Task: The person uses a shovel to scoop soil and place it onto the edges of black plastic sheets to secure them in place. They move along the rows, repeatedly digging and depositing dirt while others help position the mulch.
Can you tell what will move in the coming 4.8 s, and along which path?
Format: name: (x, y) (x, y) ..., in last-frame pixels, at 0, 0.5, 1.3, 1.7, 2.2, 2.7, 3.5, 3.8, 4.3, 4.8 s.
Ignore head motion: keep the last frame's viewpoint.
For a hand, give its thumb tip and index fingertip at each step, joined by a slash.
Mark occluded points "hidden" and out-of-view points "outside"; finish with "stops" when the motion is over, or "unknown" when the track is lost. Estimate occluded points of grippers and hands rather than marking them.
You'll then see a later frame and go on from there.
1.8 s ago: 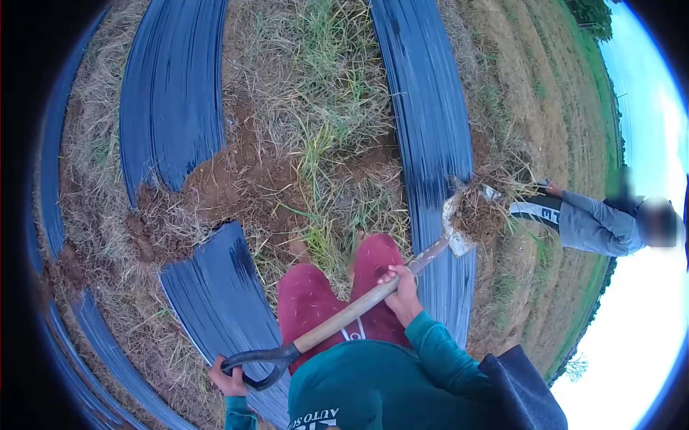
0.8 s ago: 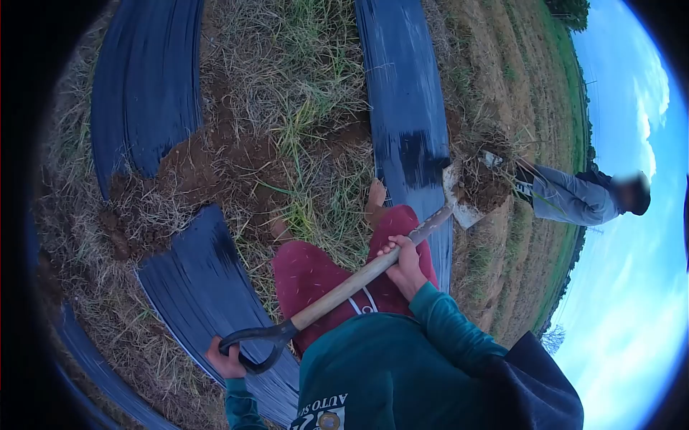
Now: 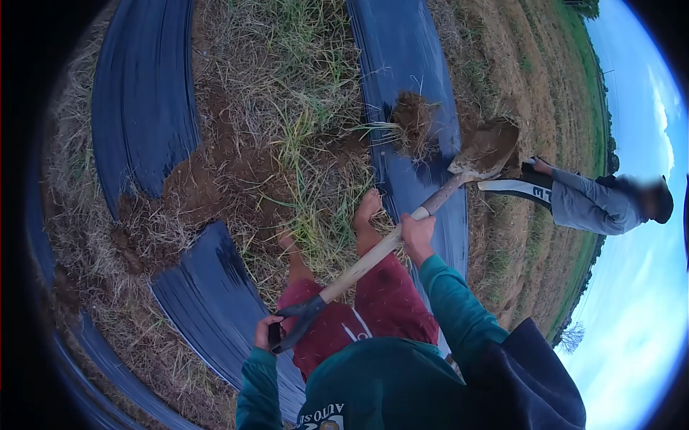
wooden-shafted shovel with black D-grip: (377, 254) (372, 268) (260, 295) (332, 283) (402, 230) (302, 210) (283, 178) (322, 124) (302, 116) (413, 72)
left hand: (278, 317)/(280, 322) (248, 328)/(250, 335) (243, 365)/(230, 372) (320, 354)/(297, 364) (382, 296)/(355, 320) (243, 246)/(210, 253) (226, 202)/(196, 207) (261, 96)/(218, 117) (260, 47)/(206, 73) (451, 137)/(356, 135)
right hand: (403, 215)/(420, 217) (399, 227)/(404, 226) (439, 296)/(438, 294) (437, 308)/(435, 307) (428, 269)/(430, 265) (433, 278)/(433, 276) (434, 230)/(434, 231) (449, 212)/(449, 213) (453, 192)/(454, 194) (413, 193)/(417, 194)

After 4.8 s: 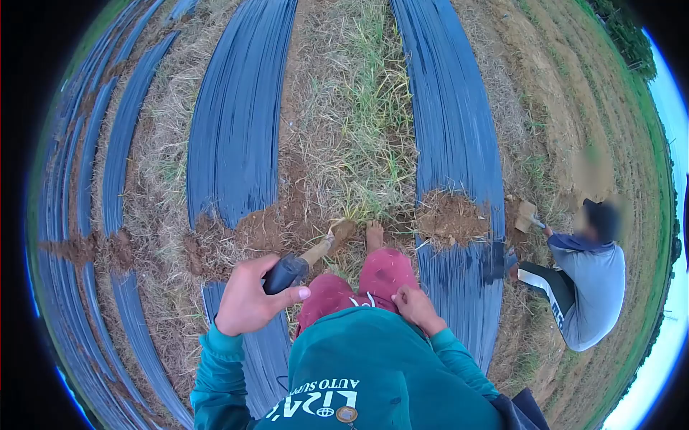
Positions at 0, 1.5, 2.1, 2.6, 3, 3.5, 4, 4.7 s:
wooden-shafted shovel with black D-grip: (313, 256) (322, 253) (301, 233) (293, 225) (299, 248) (298, 217) (303, 227) (322, 248)
left hand: (308, 289)/(285, 279) (329, 289)/(317, 300) (270, 252)/(261, 262) (259, 284)/(253, 283) (284, 312)/(278, 315) (271, 256)/(265, 262) (285, 264)/(279, 271) (277, 307)/(282, 305)
right hand: (393, 296)/(399, 296) (317, 232)/(317, 233) (304, 223)/(304, 225) (286, 238)/(291, 242) (299, 254)/(303, 255) (302, 218)/(302, 219) (307, 224)/(309, 225) (315, 262)/(327, 259)

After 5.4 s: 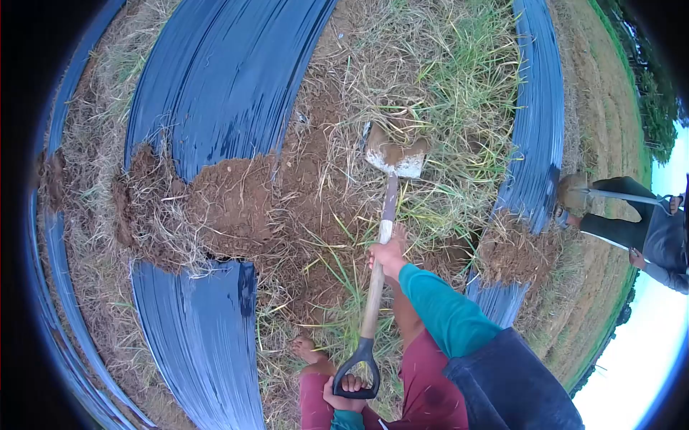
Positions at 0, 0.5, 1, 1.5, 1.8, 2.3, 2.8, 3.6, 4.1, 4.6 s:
wooden-shafted shovel with black D-grip: (380, 263) (387, 235) (391, 238) (396, 225) (389, 238) (352, 244) (403, 323) (634, 269) hidden hidden
left hand: (332, 379)/(347, 388) (334, 367)/(347, 376) (342, 359)/(354, 368) (349, 353)/(361, 361) (330, 353)/(345, 355) (263, 350)/(271, 347) (137, 395)/(153, 398) unknown
right hand: (372, 248)/(374, 249) (378, 241)/(379, 245) (380, 234)/(384, 239) (384, 233)/(388, 239) (379, 231)/(387, 232) (349, 216)/(352, 218) (435, 307)/(434, 314) (594, 245)/(580, 249) (631, 337)/(612, 353) (673, 317)/(661, 337)

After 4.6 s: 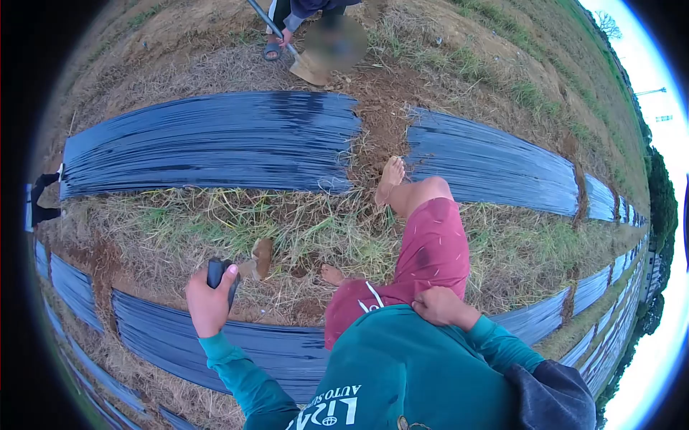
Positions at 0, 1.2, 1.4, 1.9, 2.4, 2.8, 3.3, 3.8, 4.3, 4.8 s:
wooden-shafted shovel with black D-grip: (242, 271) (211, 324) (199, 356) (213, 370) (231, 369) (174, 413) (161, 350) (135, 317) (124, 311) (143, 309)
left hand: (232, 268)/(221, 279) (198, 339)/(197, 344) (165, 386)/(173, 389) (201, 382)/(200, 381) (269, 401)/(261, 398) outside (162, 372)/(162, 375) (133, 323)/(135, 333) (123, 326)/(126, 333) (134, 334)/(142, 342)
right hand: (414, 304)/(423, 307) (389, 300)/(399, 301) (372, 307)/(384, 308) (314, 323)/(326, 318) (277, 329)/(286, 323) (269, 324)/(278, 318) (240, 291)/(251, 286) (185, 251)/(194, 246) (175, 249)/(183, 243) (152, 304)/(157, 306)

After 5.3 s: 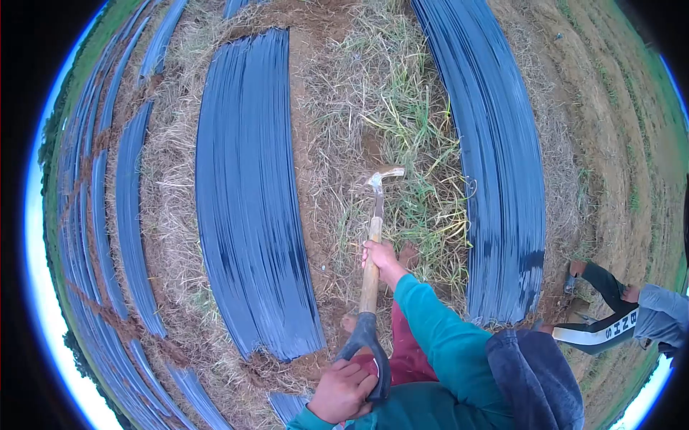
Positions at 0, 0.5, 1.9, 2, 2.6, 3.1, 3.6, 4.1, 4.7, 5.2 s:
wooden-shafted shovel with black D-grip: (371, 271) (330, 295) (339, 255) (341, 253) (335, 187) (333, 199) (366, 225) (373, 226) (381, 198) (362, 180)
left hand: (368, 394)/(368, 379) (273, 402)/(292, 408) (320, 315)/(314, 323) (325, 317)/(318, 325) (306, 241)/(302, 244) (304, 242)/(298, 251) (315, 303)/(335, 298) (346, 311)/(358, 311) (358, 279)/(366, 281) (323, 252)/(336, 252)
right hand: (365, 243)/(365, 247) (327, 275)/(329, 278) (344, 225)/(344, 228) (346, 227)/(347, 230) (343, 189)/(342, 190) (337, 190)/(338, 193) (361, 235)/(375, 227) (366, 217)/(371, 218) (376, 189)/(378, 190) (361, 165)/(363, 165)

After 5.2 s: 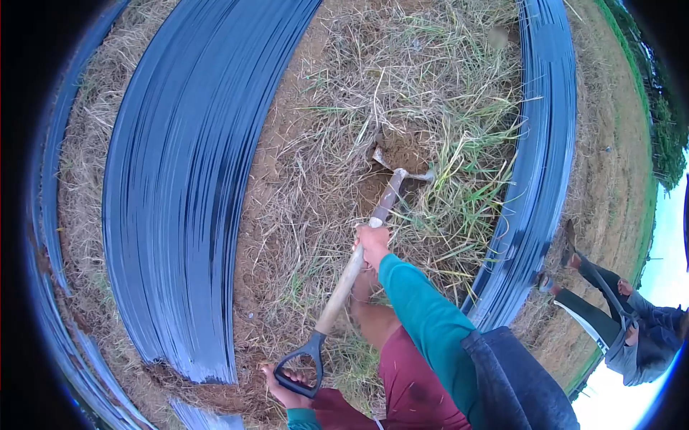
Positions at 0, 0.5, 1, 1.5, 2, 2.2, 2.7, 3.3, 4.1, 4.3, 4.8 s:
wooden-shafted shovel with black D-grip: (353, 269) (375, 345) outside outside outside outside outside outside hidden hidden hidden
left hand: (268, 369)/(288, 379) outside unknown
right hand: (357, 229)/(360, 231) (387, 266)/(393, 273) (485, 416)/(483, 421) outside outside outside outside outside unknown

